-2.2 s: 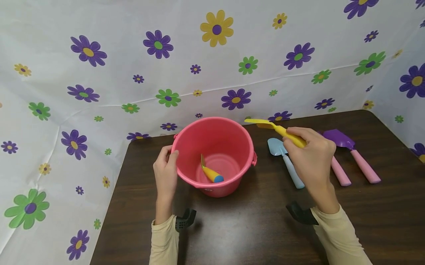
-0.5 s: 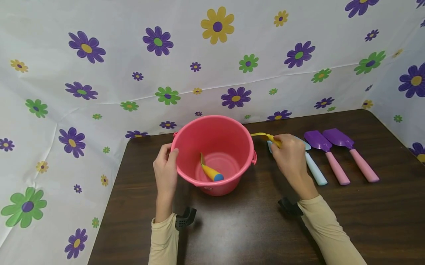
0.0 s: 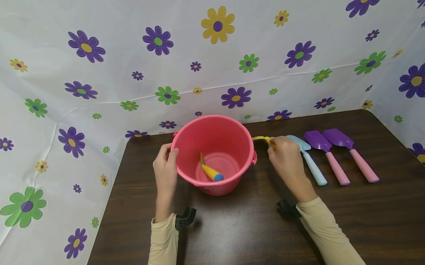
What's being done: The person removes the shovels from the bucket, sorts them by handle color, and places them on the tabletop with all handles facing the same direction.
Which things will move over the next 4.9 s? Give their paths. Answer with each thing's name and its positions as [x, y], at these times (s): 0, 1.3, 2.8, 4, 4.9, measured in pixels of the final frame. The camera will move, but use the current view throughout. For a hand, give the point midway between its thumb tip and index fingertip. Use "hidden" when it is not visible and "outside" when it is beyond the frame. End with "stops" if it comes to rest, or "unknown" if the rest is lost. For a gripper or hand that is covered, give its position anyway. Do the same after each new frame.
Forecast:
yellow toy shovel: [269, 141] [265, 157] [265, 164] stops
right hand: [273, 144] [269, 164] [264, 154] [241, 145] [205, 166]

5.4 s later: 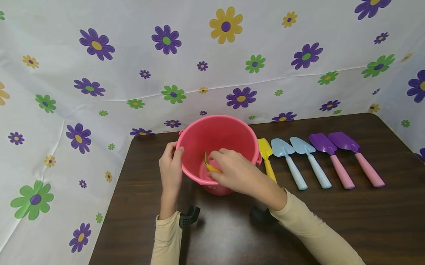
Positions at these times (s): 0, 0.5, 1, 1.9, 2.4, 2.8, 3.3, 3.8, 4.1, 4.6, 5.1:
pink plastic bucket: [218, 155] [218, 154] [218, 155] [219, 155] [219, 155] [220, 154] [220, 154] [220, 154] [220, 154] [219, 154] [209, 154]
green shovel with yellow handle: [210, 167] [210, 167] [209, 167] [209, 168] [210, 160] [215, 156] [229, 144] [252, 137] [262, 138] [273, 134] [272, 132]
left hand: [181, 146] [181, 146] [181, 146] [181, 146] [182, 146] [182, 146] [183, 145] [182, 145] [182, 146] [180, 146] [170, 146]
right hand: [209, 171] [208, 173] [209, 178] [211, 176] [213, 170] [215, 159] [234, 143] [264, 139] [275, 140] [286, 137] [282, 135]

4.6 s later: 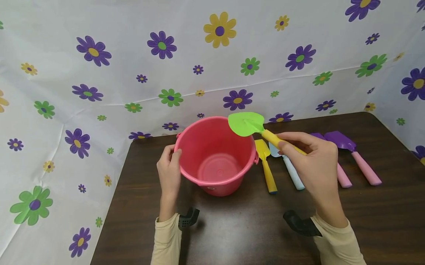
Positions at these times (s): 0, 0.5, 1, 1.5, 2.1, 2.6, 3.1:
pink plastic bucket: [216, 155] [206, 156] [203, 156] [202, 156] [202, 155] [202, 155] hidden
green shovel with yellow handle: [267, 135] [266, 133] [262, 138] [257, 145] [252, 156] [250, 165] hidden
left hand: [177, 148] [168, 149] [164, 149] stops
right hand: [280, 138] [277, 135] [269, 138] [260, 145] [253, 157] [251, 169] unknown

